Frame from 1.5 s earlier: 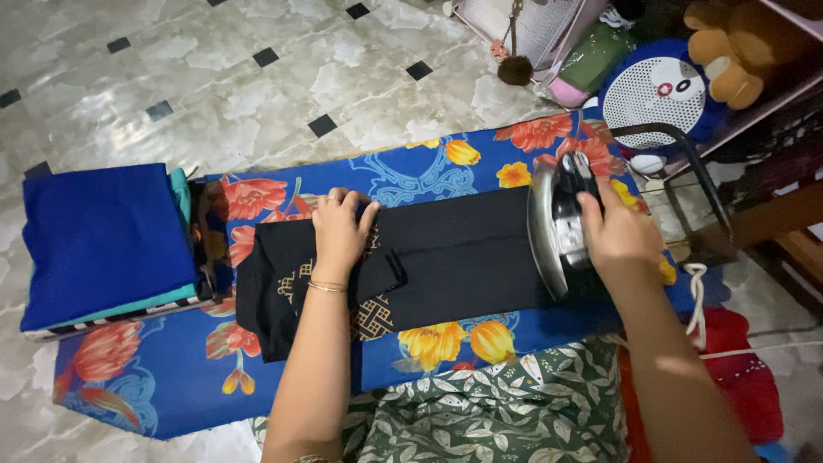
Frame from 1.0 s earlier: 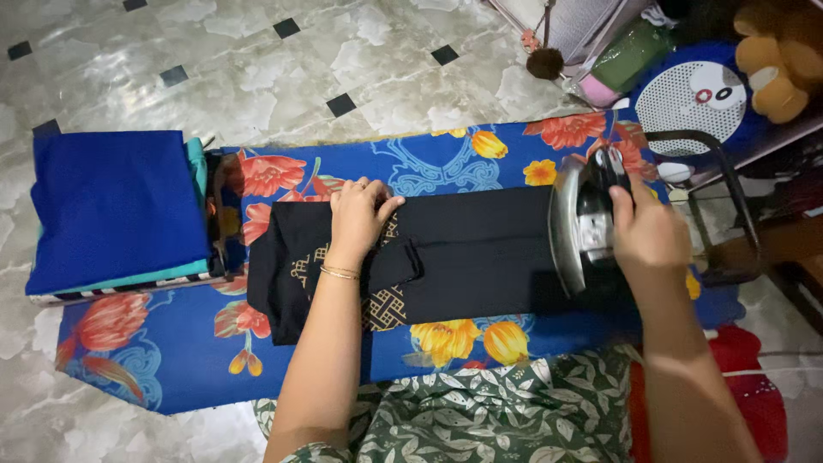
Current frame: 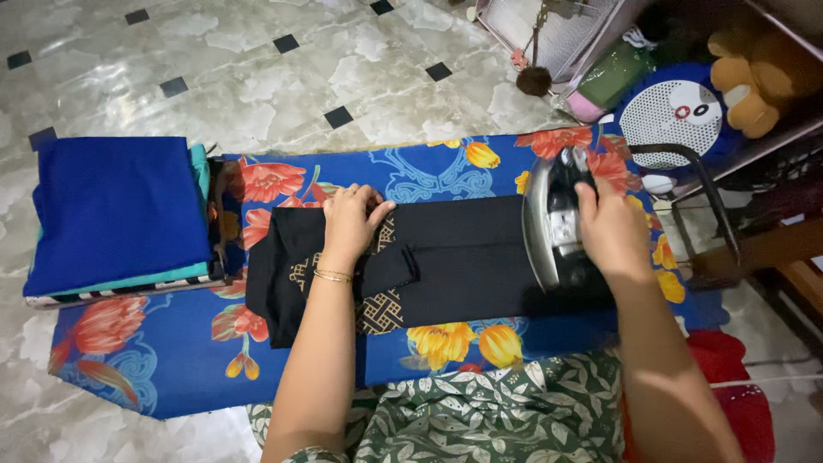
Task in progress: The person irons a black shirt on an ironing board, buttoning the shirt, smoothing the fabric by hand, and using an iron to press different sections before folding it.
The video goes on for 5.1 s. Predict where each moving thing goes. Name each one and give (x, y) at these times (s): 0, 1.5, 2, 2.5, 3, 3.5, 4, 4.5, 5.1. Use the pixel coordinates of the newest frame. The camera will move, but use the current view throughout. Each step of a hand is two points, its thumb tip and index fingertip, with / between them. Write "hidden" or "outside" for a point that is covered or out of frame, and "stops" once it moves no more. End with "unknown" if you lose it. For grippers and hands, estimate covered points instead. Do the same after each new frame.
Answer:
black and silver iron: (561, 224) (460, 243) (482, 290) (457, 264) (451, 255) (481, 276) (467, 253) (420, 293) (399, 288)
left hand: (394, 206)/(377, 207) (327, 185)/(324, 189) (308, 186)/(306, 188) (296, 189)/(292, 193) (283, 196)/(276, 200) (283, 204)/(274, 216) (293, 214)/(276, 211) (295, 287)/(268, 259) (275, 311)/(250, 294)
right hand: (582, 188)/(593, 184) (464, 209)/(466, 192) (490, 262)/(491, 238) (462, 236)/(465, 214) (454, 222)/(461, 203) (494, 255)/(496, 226) (477, 216)/(468, 189) (423, 264)/(419, 227) (403, 259)/(402, 224)

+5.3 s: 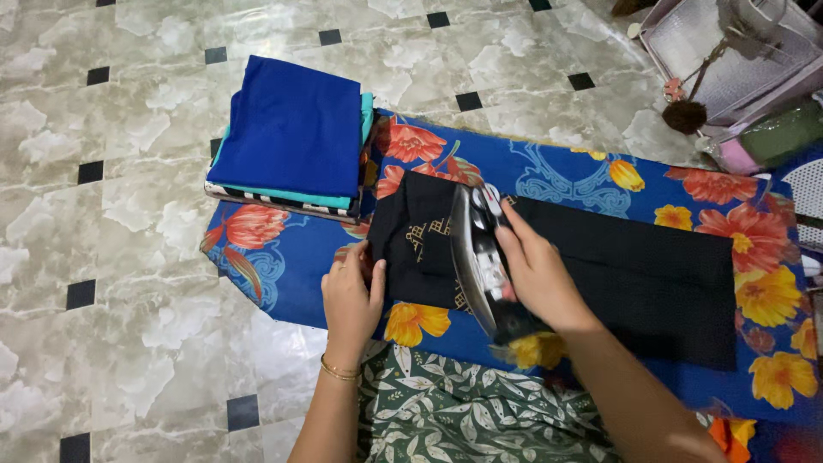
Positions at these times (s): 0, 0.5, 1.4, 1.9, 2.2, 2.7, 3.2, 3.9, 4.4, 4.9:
black and silver iron: (487, 265) (465, 271) (435, 282) (433, 283) (499, 304) (491, 233) (550, 276) (554, 289) (548, 244) (597, 255)
left hand: (382, 262)/(367, 244) (389, 270)/(373, 246) (361, 269)/(349, 245) (360, 269)/(344, 245) (360, 272)/(342, 249) (395, 255)/(382, 226) (462, 260)/(450, 221) (461, 259)/(448, 220) (478, 265)/(460, 223) (495, 267)/(487, 227)
right hand: (500, 235)/(500, 205) (474, 247)/(474, 213) (439, 263)/(441, 226) (435, 264)/(441, 227) (504, 288)/(516, 251) (500, 198)/(512, 180) (569, 244)/(579, 225) (568, 263)/(578, 238) (574, 213)/(572, 190) (632, 226)/(642, 204)

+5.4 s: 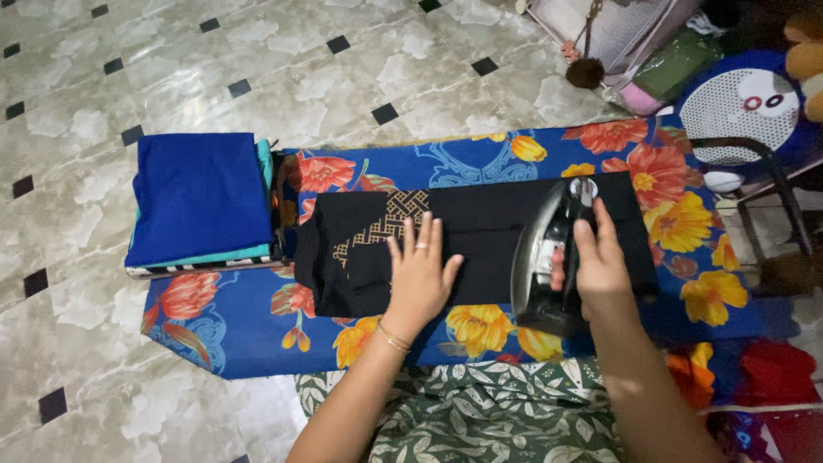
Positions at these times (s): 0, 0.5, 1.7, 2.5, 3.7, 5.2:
black and silver iron: (553, 257) (546, 218) (646, 267) (763, 323) (616, 275) (549, 265)
black shirt with gold pattern: (478, 247) (478, 247) (478, 247) (436, 234) (416, 244) (416, 247)
left hand: (460, 258)/(435, 220) (484, 241)/(477, 208) (500, 240)/(481, 205) (613, 204)/(595, 200) (468, 245)/(437, 201) (495, 262)/(467, 224)
right hand: (578, 223)/(590, 197) (570, 180)/(581, 159) (668, 236)/(667, 205) (820, 309)/outside (629, 275)/(650, 213) (560, 248)/(567, 202)

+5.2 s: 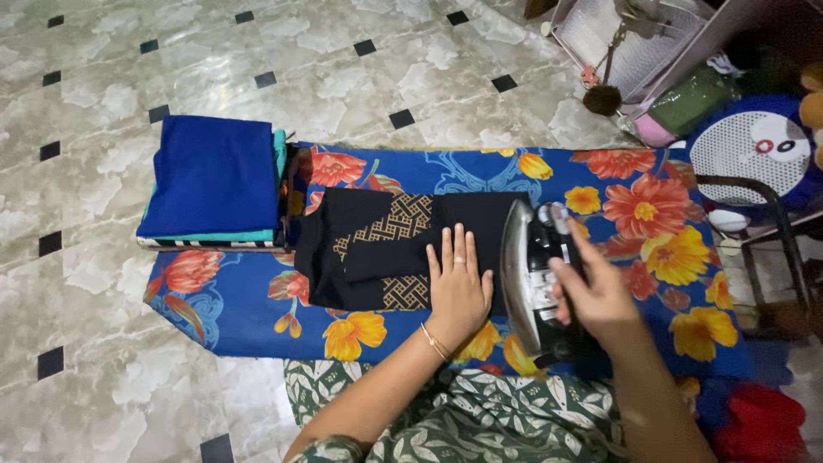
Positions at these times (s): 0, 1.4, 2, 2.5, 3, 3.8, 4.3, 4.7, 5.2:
black and silver iron: (541, 283) (542, 321) (544, 302) (523, 233) (520, 257) (501, 261) (505, 284) (487, 235) (504, 286)
left hand: (490, 274)/(467, 234) (531, 207)/(514, 193) (478, 278)/(468, 238) (473, 286)/(458, 247) (461, 281)/(450, 243) (435, 175)/(434, 175) (425, 169)/(424, 170) (421, 167)/(422, 166) (416, 164)/(417, 161)
right hand: (554, 266)/(567, 222) (534, 315)/(554, 267) (550, 290)/(563, 251) (529, 206)/(553, 190) (529, 231)/(548, 213) (509, 235)/(525, 213) (513, 261)/(529, 234) (488, 207)/(505, 184) (518, 275)/(532, 237)

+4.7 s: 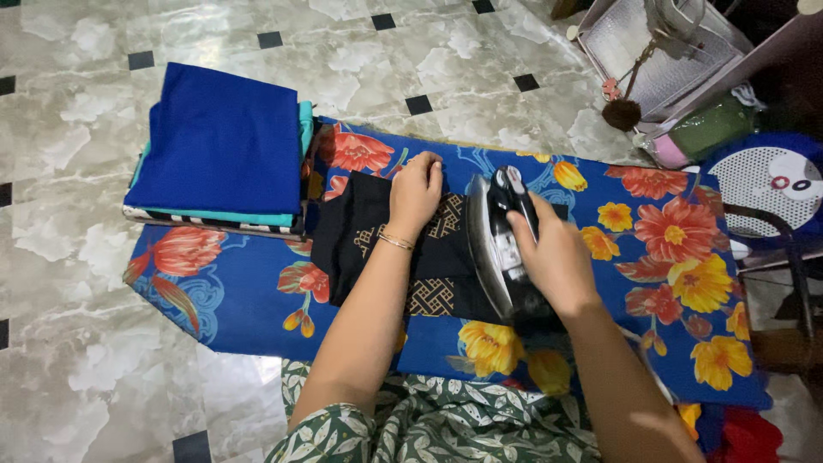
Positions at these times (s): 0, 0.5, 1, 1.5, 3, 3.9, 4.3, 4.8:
black and silver iron: (505, 247) (517, 301) (510, 238) (517, 302) (525, 263) (561, 278) (662, 355) (670, 360)
left hand: (437, 163)/(436, 162) (431, 160)/(432, 156) (433, 161)/(433, 157) (432, 162)/(432, 159) (430, 166)/(429, 162) (423, 163)/(420, 156) (576, 282)/(555, 265) (552, 261)/(543, 250)
right hand: (513, 219)/(530, 196) (536, 293)/(549, 254) (527, 204)/(530, 176) (539, 277)/(546, 242) (538, 235)/(551, 203) (584, 255)/(594, 223) (682, 342)/(702, 305) (704, 351)/(723, 311)

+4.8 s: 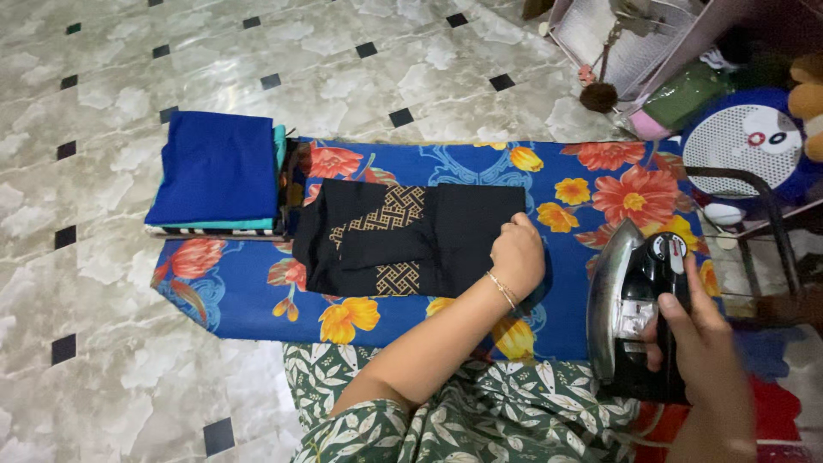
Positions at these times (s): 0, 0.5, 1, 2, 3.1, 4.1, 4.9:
black and silver iron: (637, 315) (628, 306) (584, 294) (586, 303) (530, 270) (487, 263) (446, 215)
black shirt with gold pattern: (414, 240) (384, 250) (371, 236) (406, 239) (388, 239) stops
left hand: (525, 237)/(514, 228) (415, 205)/(407, 189) (330, 230)/(321, 223) (388, 238)/(367, 233) (448, 240)/(432, 211) (423, 244)/(401, 211) (402, 246)/(383, 220)
right hand: (663, 300)/(685, 260) (652, 291)/(678, 251) (607, 278)/(622, 234) (605, 292)/(626, 248) (553, 253)/(557, 209) (499, 254)/(503, 207) (446, 186)/(464, 159)

